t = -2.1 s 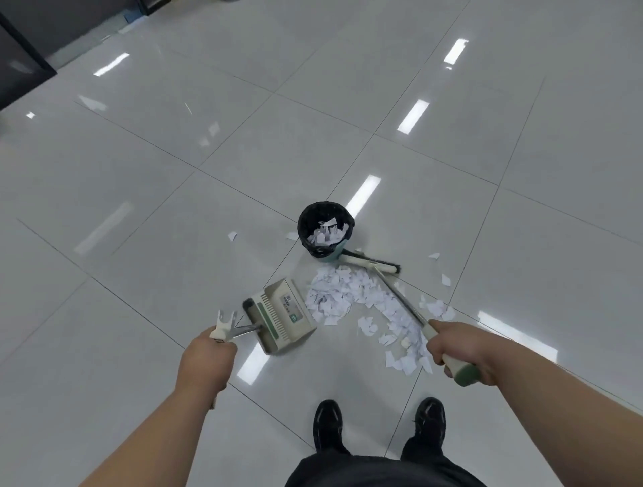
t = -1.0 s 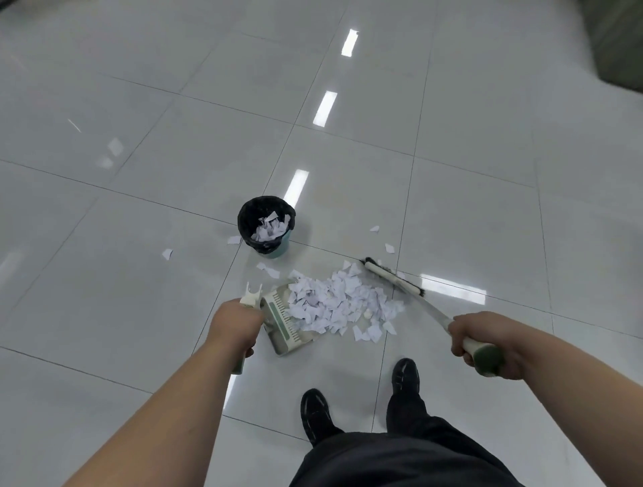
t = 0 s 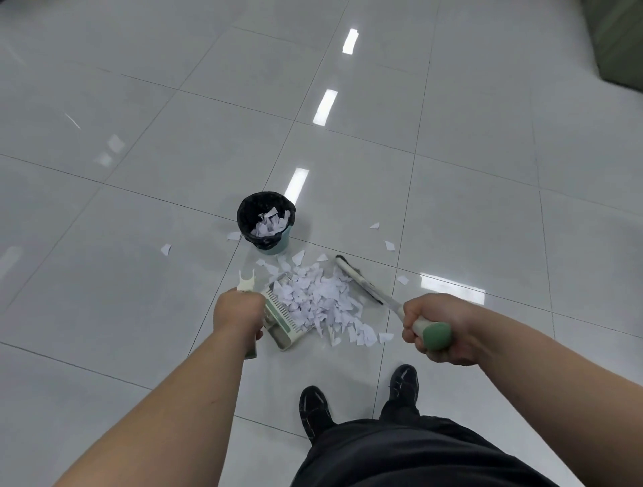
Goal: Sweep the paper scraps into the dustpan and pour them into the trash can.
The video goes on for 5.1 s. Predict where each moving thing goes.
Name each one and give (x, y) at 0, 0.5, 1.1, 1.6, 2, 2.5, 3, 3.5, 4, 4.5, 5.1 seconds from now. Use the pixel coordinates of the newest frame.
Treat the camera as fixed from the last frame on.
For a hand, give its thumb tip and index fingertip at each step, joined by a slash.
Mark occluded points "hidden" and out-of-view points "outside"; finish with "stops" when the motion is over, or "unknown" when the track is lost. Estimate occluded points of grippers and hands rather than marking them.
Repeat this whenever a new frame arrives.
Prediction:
cream long-handled dustpan: (281, 319) (277, 322) (290, 329) (322, 299) (328, 258) (305, 197) (301, 190) (315, 189) (315, 187) (306, 169) (289, 177)
broom with green-tipped handle: (393, 306) (361, 297) (418, 291) (438, 278) (456, 267) (461, 251) (450, 252) (452, 256) (452, 258) (452, 255) (455, 224)
pile of white paper scraps: (320, 299) (295, 310) (313, 303) (318, 273) (313, 232) (302, 187) (315, 202) (329, 215) (328, 216) (320, 306) (320, 306)
left hand: (254, 306)/(258, 301) (252, 306)/(254, 302) (256, 372)/(261, 360) (264, 412)/(266, 404) (275, 371)/(272, 370) (305, 274)/(301, 249) (313, 279)/(306, 250) (344, 323)/(331, 276) (336, 323)/(334, 274) (321, 320)/(315, 273) (313, 324)/(290, 283)
right hand: (406, 331)/(403, 323) (416, 311)/(404, 301) (438, 301)/(439, 296) (442, 276)/(443, 276) (454, 255)/(461, 258) (465, 240)/(471, 242) (462, 238)/(464, 245) (473, 244)/(466, 249) (479, 247)/(466, 253) (470, 247)/(465, 252) (462, 251)/(449, 241)

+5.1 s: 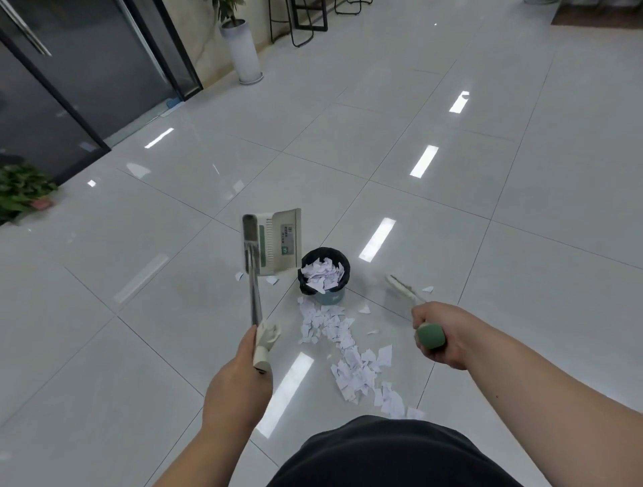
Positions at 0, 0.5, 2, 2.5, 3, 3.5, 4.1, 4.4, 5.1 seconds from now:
cream long-handled dustpan: (267, 244) (280, 319) (189, 368) (192, 372) (220, 393) (223, 432) (183, 400) (164, 384) (157, 361)
broom with green-tipped handle: (418, 304) (458, 320) (285, 308) (302, 350) (383, 388) (387, 467) outside (267, 459) (213, 383)
pile of white paper scraps: (352, 359) (352, 359) (352, 359) (272, 362) (353, 364) (353, 364) (353, 364) (353, 364) (190, 332)
left hand: (255, 359)/(251, 323) (242, 420)/(250, 390) (129, 428)/(145, 400) (142, 393)/(152, 384) (163, 387)/(164, 387) (144, 429)/(139, 425) (129, 381)/(127, 376) (122, 362)/(120, 356) (128, 341)/(128, 338)
right hand: (418, 332)/(412, 319) (459, 351)/(457, 343) (286, 333)/(290, 327) (326, 391)/(333, 382) (406, 468)/(409, 446) outside outside (257, 474)/(272, 469) (205, 401)/(225, 399)

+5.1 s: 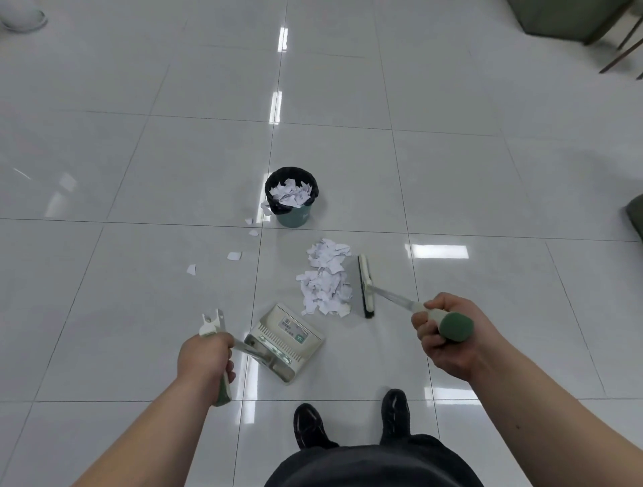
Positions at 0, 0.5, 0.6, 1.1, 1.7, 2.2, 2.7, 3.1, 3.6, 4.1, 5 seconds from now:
cream long-handled dustpan: (281, 342) (294, 313) (293, 314) (284, 334) (286, 354) (292, 358) (283, 344) (285, 344) (289, 348) (299, 292) (363, 124)
broom with green-tipped handle: (400, 300) (374, 269) (368, 275) (376, 315) (420, 326) (367, 357) (362, 321) (341, 333) (390, 310) (402, 266) (459, 187)
pile of white paper scraps: (327, 280) (327, 275) (327, 278) (315, 316) (318, 327) (311, 329) (297, 308) (301, 323) (300, 319) (279, 283) (277, 172)
left hand: (228, 345)/(227, 342) (258, 319)/(259, 314) (260, 318)/(261, 313) (257, 320)/(259, 316) (241, 354)/(242, 347) (261, 355)/(263, 348) (233, 351)/(234, 346) (262, 331)/(262, 327) (254, 350)/(252, 346) (244, 315)/(242, 310) (353, 165)/(357, 154)
right hand: (422, 310)/(418, 307) (380, 304)/(379, 299) (375, 315)/(376, 312) (433, 343)/(406, 325) (446, 361)/(440, 357) (393, 382)/(392, 386) (379, 349)/(378, 346) (377, 377)/(381, 372) (450, 326)/(430, 322) (410, 260)/(407, 260) (475, 166)/(458, 174)

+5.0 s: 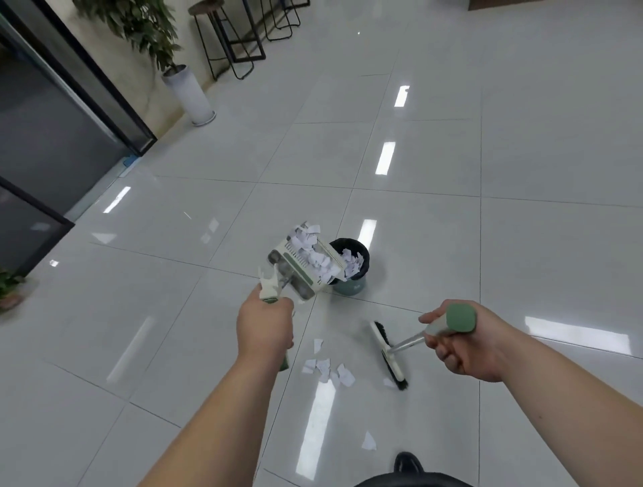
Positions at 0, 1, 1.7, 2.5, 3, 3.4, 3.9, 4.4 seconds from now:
cream long-handled dustpan: (299, 267) (337, 240) (339, 245) (329, 231) (284, 266) (254, 352) (217, 398) (146, 404)
broom with green-tipped handle: (412, 341) (441, 336) (436, 334) (436, 342) (437, 351) (404, 344) (311, 355) (225, 328)
pile of white paper scraps: (315, 252) (355, 256) (358, 259) (349, 265) stops
left hand: (280, 307)/(284, 298) (340, 334)/(345, 299) (346, 379)/(356, 334) (319, 358)/(336, 315) (275, 357)/(276, 318) (225, 444)/(226, 394) (163, 478)/(172, 438) (98, 468)/(109, 445)
right hand: (428, 324)/(423, 322) (477, 327)/(458, 328) (475, 323)/(461, 327) (465, 326)/(451, 328) (458, 365)/(461, 363) (408, 380)/(410, 375) (328, 390)/(330, 380) (231, 357)/(230, 350)

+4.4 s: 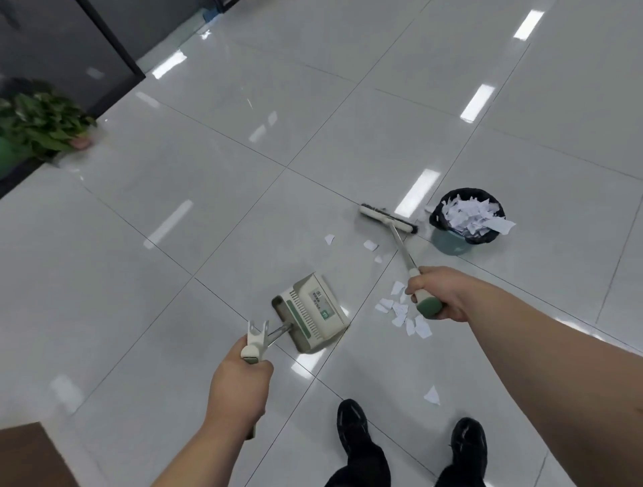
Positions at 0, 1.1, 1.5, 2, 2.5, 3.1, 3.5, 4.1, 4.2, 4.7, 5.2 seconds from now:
cream long-handled dustpan: (307, 315) (306, 282) (336, 243) (295, 260) (253, 284) (264, 284) (269, 297) (304, 343) (309, 344) (322, 338) (321, 330)
broom with green-tipped handle: (406, 255) (443, 231) (446, 201) (420, 286) (389, 320) (380, 289) (422, 368) (499, 453) (498, 460) (420, 466) outside
left hand: (257, 371)/(268, 349) (260, 303)/(268, 292) (276, 261)/(283, 252) (245, 254)/(250, 252) (214, 262)/(217, 260) (217, 265)/(218, 261) (241, 263)/(244, 260) (277, 302)/(280, 300) (283, 302)/(286, 300) (294, 295)/(296, 291) (315, 292)/(318, 291)
right hand: (408, 293)/(409, 284) (511, 284)/(493, 280) (462, 235)/(461, 238) (458, 349)/(457, 349) (414, 418)/(407, 395) (392, 348)/(393, 348) (508, 483)/(499, 450) outside outside outside outside

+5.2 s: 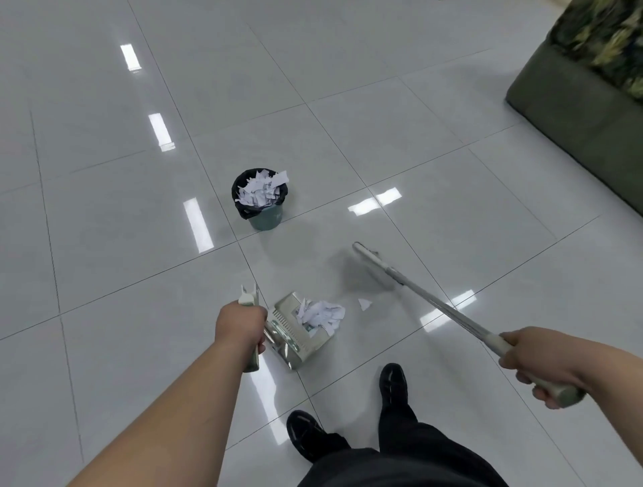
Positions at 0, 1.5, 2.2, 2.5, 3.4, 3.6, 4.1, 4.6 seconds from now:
cream long-handled dustpan: (293, 332) (260, 297) (281, 98) (279, 99) (287, 113) (285, 106) (286, 74) (259, 133)
broom with green-tipped handle: (447, 310) (382, 260) (400, 141) (408, 137) (415, 152) (418, 153) (426, 153) (422, 140)
left hand: (258, 320)/(259, 316) (209, 323)/(203, 320) (263, 146)/(265, 126) (309, 165)/(296, 130) (336, 224)/(332, 189) (330, 220)/(326, 184) (326, 205)/(319, 164) (266, 218)/(243, 178)
right hand: (513, 367)/(503, 367) (395, 241)/(386, 247) (388, 127)/(394, 132) (396, 121)/(400, 129) (416, 130)/(415, 141) (415, 131)/(415, 141) (419, 132)/(420, 143) (412, 81)/(388, 122)

